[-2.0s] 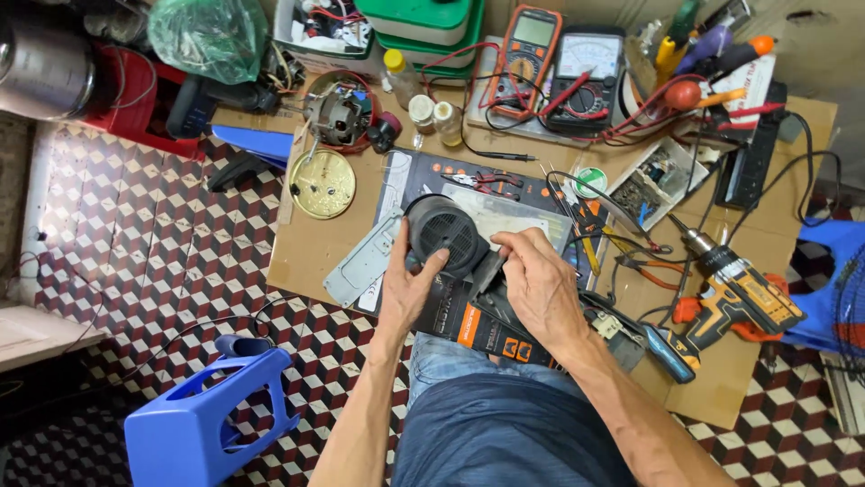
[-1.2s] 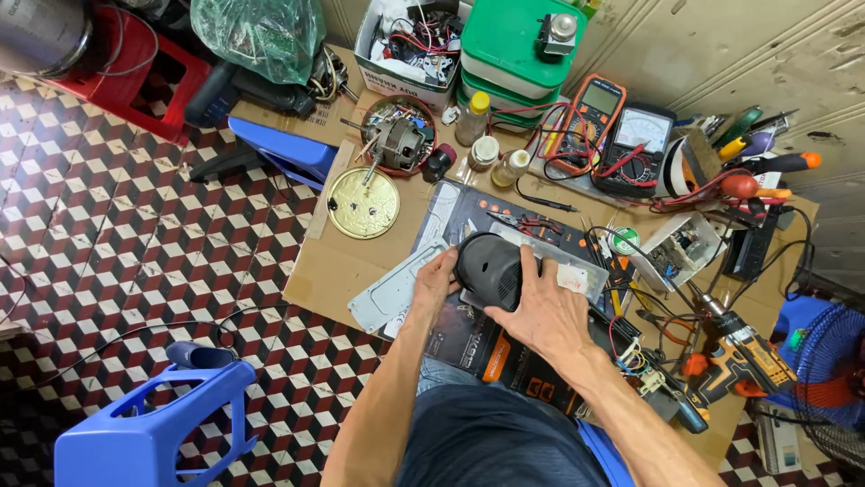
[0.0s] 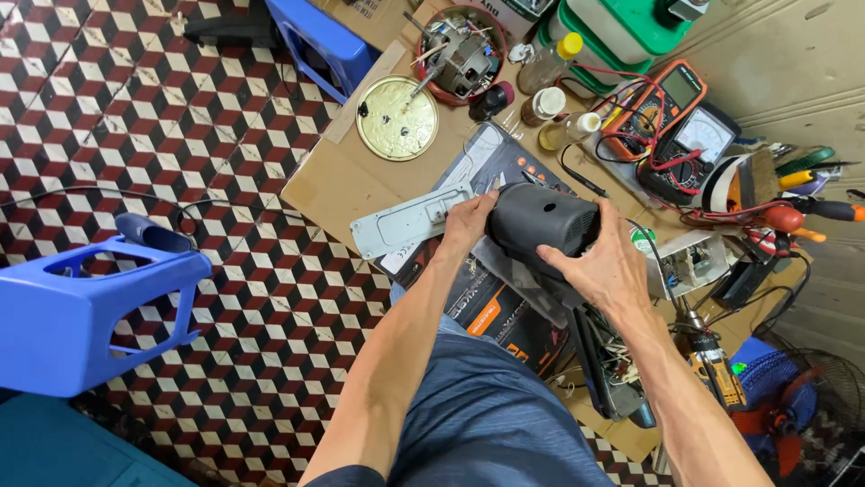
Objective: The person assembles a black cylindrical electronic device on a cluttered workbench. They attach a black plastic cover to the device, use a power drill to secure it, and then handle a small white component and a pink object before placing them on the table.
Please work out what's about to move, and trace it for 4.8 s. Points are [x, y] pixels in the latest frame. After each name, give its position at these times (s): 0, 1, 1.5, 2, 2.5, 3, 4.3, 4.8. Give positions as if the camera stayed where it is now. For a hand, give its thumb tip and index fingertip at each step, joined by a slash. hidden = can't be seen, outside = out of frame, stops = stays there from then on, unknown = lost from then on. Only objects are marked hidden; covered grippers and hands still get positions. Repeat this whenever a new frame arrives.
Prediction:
black fan unit with vented cylindrical motor cover: [546, 233] [535, 232] [534, 239] [532, 246] [520, 252] [521, 248] [540, 234] [549, 247]
left hand: [492, 193]/[496, 202] [480, 235]/[493, 231] [480, 223]/[484, 224] [536, 193]/[529, 196] [534, 228]/[528, 229] [545, 231]/[528, 225] [538, 263]/[511, 193] [542, 255]/[517, 191]
right hand: [542, 255]/[606, 198] [527, 265]/[584, 203] [525, 283]/[592, 204] [538, 288]/[592, 216] [544, 294]/[566, 224] [547, 289]/[570, 224] [542, 284]/[611, 231] [591, 305]/[591, 288]

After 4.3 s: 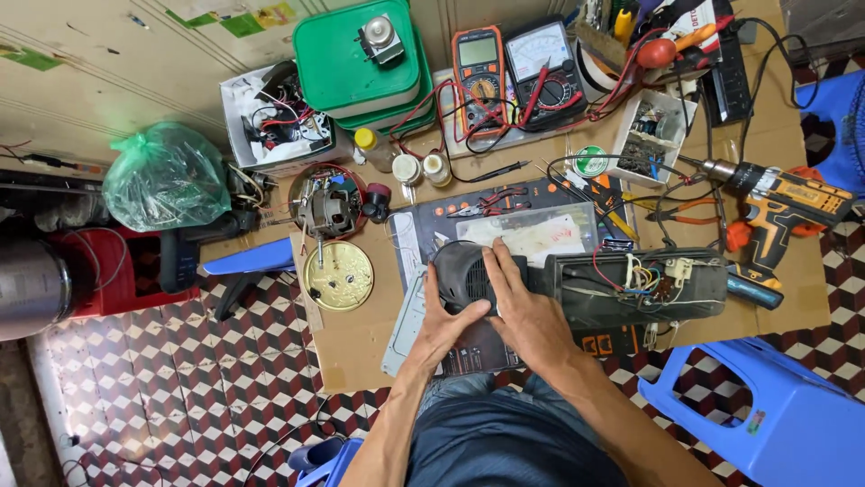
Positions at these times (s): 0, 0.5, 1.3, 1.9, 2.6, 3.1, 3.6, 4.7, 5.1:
small crumpled white wad: hidden [567, 315] [571, 266] [491, 318] hidden hidden [526, 284] [458, 348] [461, 331]
pink and black flashlight: [376, 202] [376, 202] [376, 202] [376, 202] [376, 202] [360, 222] [518, 207] [559, 257] [556, 272]
left hand: [482, 306]/[429, 266] [479, 298]/[429, 263] [481, 322]/[455, 300] [487, 327]/[477, 307] [362, 239]/[349, 217] [368, 241]/[353, 233] [548, 259]/[517, 252] [469, 318]/[441, 311] [476, 307]/[436, 295]
right hand: [495, 323]/[489, 247] [533, 310]/[531, 288] [568, 273]/[558, 272] [497, 295]/[482, 319] [563, 244]/[545, 246] [559, 236]/[539, 239] [528, 229]/[508, 214] [597, 280]/[575, 217] [581, 296]/[570, 232]

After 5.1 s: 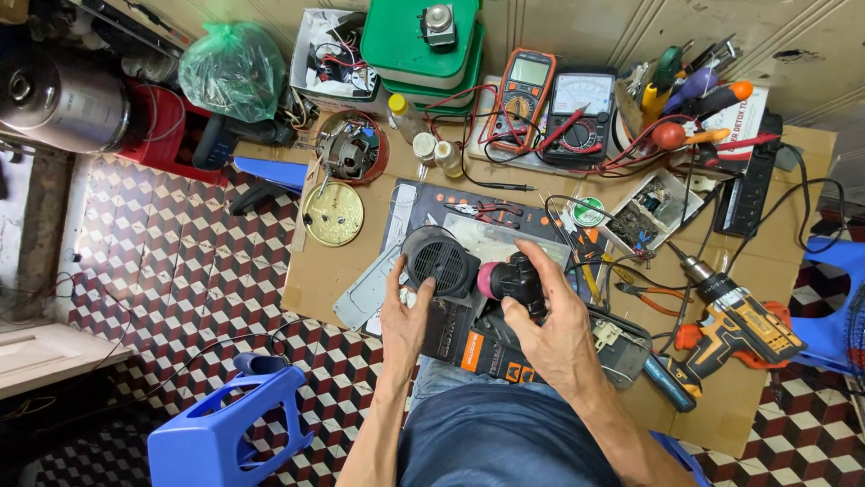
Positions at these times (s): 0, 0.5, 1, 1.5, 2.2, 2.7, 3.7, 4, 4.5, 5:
pink and black flashlight: [511, 281] [502, 282] [502, 286] [497, 288] [490, 289] [540, 270] [545, 272] [543, 271] [536, 277] [500, 303]
right hand: [507, 303]/[523, 243] [499, 305]/[509, 242] [498, 307]/[506, 247] [488, 313]/[509, 252] [489, 316]/[505, 254] [570, 273]/[552, 242] [579, 274]/[554, 234] [579, 278]/[555, 239] [542, 294]/[547, 241] [485, 326]/[506, 264]

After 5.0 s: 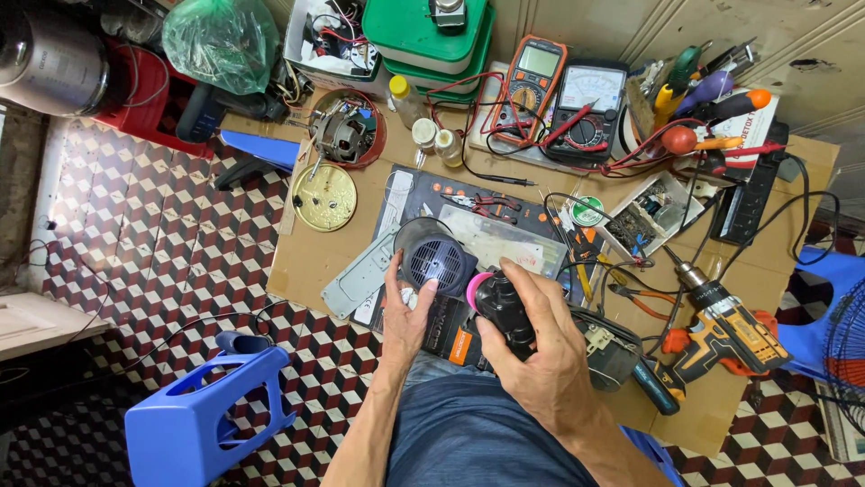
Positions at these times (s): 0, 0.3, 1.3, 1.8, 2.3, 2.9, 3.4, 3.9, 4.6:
black fan unit with vented cylindrical motor cover: [439, 262] [438, 258] [439, 262] [439, 263] [440, 261] [441, 265] [441, 260] [442, 263] [420, 265]
pink and black flashlight: [497, 300] [491, 302] [568, 222] [560, 208] [479, 182] stops
right hand: [482, 324]/[508, 262] [475, 320]/[501, 258] [556, 230]/[587, 189] [585, 194]/[572, 191] [593, 243]/[591, 231] [647, 273]/[646, 274] [696, 288]/[704, 289] [498, 279]/[496, 257] [436, 279]/[433, 270]

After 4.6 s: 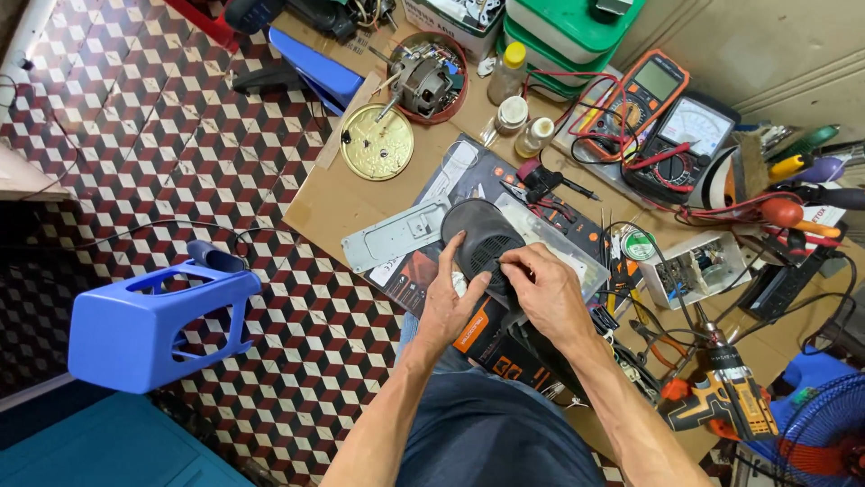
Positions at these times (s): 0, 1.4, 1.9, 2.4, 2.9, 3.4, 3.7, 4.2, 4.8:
black fan unit with vented cylindrical motor cover: [487, 246] [480, 242] [488, 251] [506, 250] [516, 259] [497, 255] [491, 264] [477, 251] [476, 250]
small crumpled white wad: [458, 283] [456, 282] [460, 283] [468, 280] [476, 286] [460, 283] [461, 294] stops
yellow and black cordless drill: [730, 396] [730, 396] [730, 396] [730, 396] [783, 416] outside [756, 430] [695, 382] [680, 376]
left hand: [486, 277]/[460, 233] [484, 278]/[458, 232] [487, 277]/[461, 232] [494, 275]/[464, 231] [505, 281]/[474, 234] [490, 278]/[460, 234] [487, 286]/[459, 242] stops
right hand: [507, 267]/[504, 257] [494, 264]/[498, 256] [582, 275]/[590, 255] [836, 476]/[821, 463] [736, 405]/[738, 408] outside [694, 451]/[701, 418] [652, 415]/[672, 369] [639, 408]/[649, 365]

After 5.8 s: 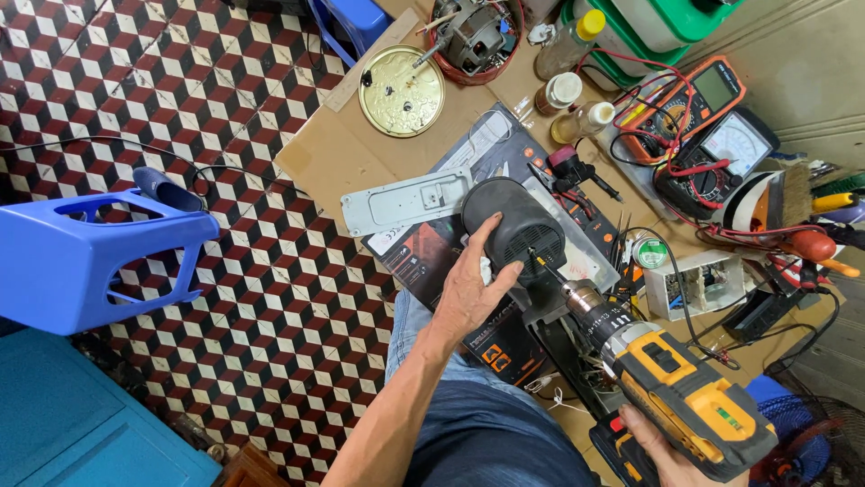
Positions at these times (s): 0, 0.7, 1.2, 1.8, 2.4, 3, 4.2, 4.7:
yellow and black cordless drill: [680, 395] [665, 370] [616, 386] [617, 385] [624, 384] [626, 386] [606, 384] [596, 404]
right hand: [630, 417]/[646, 377] [619, 399]/[637, 363] [631, 438]/[637, 346] [629, 432]/[636, 334] [635, 435]/[639, 332] [637, 433]/[645, 337] [616, 424]/[631, 335] [639, 425]/[622, 329]

